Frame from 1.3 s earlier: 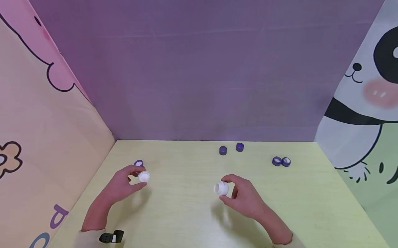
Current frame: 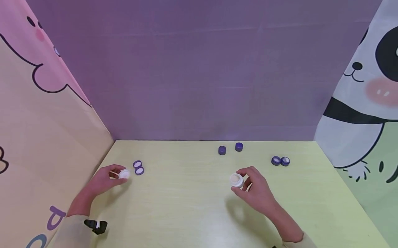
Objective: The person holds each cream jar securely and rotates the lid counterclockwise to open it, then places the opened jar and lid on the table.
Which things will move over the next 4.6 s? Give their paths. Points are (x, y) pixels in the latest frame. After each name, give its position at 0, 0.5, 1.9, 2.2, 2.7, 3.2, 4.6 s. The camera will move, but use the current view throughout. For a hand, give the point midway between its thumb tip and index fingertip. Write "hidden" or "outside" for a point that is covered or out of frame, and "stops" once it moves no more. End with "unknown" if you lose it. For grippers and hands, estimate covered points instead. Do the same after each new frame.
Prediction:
white cream jar: (237, 181) (244, 178) (251, 180) (251, 179) (251, 180) (252, 180) (274, 172)
left hand: (124, 174) (122, 175) (128, 170) (128, 170) (128, 171) (127, 171) (153, 184)
right hand: (228, 181) (236, 177) (243, 178) (242, 178) (242, 178) (244, 179) (265, 171)

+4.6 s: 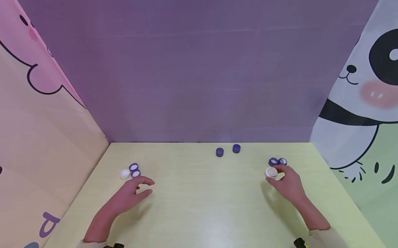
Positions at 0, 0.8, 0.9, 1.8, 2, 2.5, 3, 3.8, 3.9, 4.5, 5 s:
white cream jar: (271, 173) (282, 170) stops
left hand: (150, 186) (190, 182) (194, 182) (203, 186) (202, 187) (197, 190) (195, 193) (186, 194) (185, 190) (184, 172) (193, 171)
right hand: (262, 172) (273, 168) (274, 168) (275, 168) (275, 168) (274, 168) (277, 167) (261, 160) (256, 160) (234, 158) (223, 156)

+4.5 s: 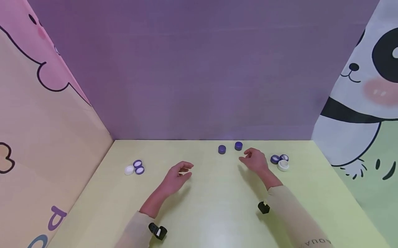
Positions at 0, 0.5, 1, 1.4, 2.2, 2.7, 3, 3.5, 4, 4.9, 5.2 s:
purple cream jar: (222, 151) (222, 151) (222, 151) (222, 150) (223, 152) (226, 160) (224, 169) (221, 182) (220, 189) (216, 190) (216, 188)
purple jar lid: (222, 147) (222, 147) (222, 147) (222, 147) (223, 150) (225, 157) (223, 166) (219, 180) (216, 188) (211, 189) (212, 187)
left hand: (188, 169) (196, 168) (196, 175) (198, 179) (198, 180) (195, 177) (197, 175) (207, 181) (212, 187) stops
right hand: (237, 155) (226, 153) (220, 152) (217, 150) (218, 153) (219, 160) (217, 169) (214, 182) (212, 189) (206, 191) (208, 189)

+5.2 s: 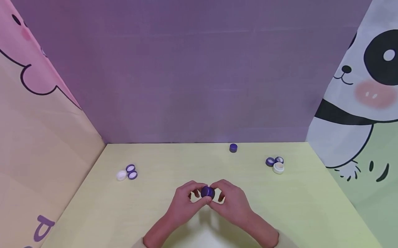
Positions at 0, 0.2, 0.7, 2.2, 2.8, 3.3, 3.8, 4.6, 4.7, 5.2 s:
purple cream jar: (210, 194) (210, 191) (211, 191) (209, 196) (210, 197) (211, 197) (210, 199) (210, 202) (210, 203) (208, 206)
purple jar lid: (205, 192) (205, 190) (205, 190) (204, 196) (205, 197) (206, 196) (205, 198) (205, 202) (204, 202) (203, 206)
left hand: (204, 192) (204, 188) (204, 189) (200, 193) (200, 196) (201, 194) (200, 199) (201, 199) (201, 200) (199, 206)
right hand: (202, 194) (203, 192) (201, 191) (200, 195) (201, 197) (202, 196) (201, 198) (202, 202) (201, 202) (199, 205)

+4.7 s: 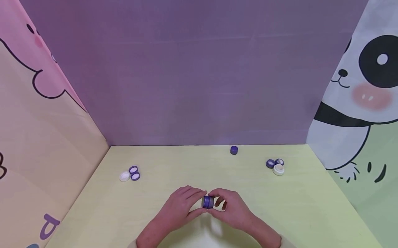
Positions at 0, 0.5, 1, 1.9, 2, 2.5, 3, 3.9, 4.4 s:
purple cream jar: (210, 203) (209, 205) (209, 206) (217, 204) (218, 202) (226, 203) (231, 200) stops
purple jar lid: (205, 202) (204, 205) (205, 206) (194, 203) (192, 203) (184, 203) (174, 199) (144, 188) (130, 187)
left hand: (202, 199) (200, 205) (200, 205) (191, 202) (189, 202) (181, 203) (171, 198) (142, 188) (129, 186)
right hand: (202, 202) (200, 204) (201, 206) (210, 204) (212, 202) (218, 202) (223, 200) (221, 198) (224, 198)

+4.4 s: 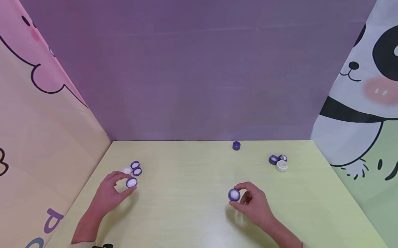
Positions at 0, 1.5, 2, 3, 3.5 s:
purple jar lid: (131, 183) (127, 174) (127, 175) (125, 177) (126, 179)
left hand: (131, 182) (126, 173) (127, 173) (125, 176) (124, 175)

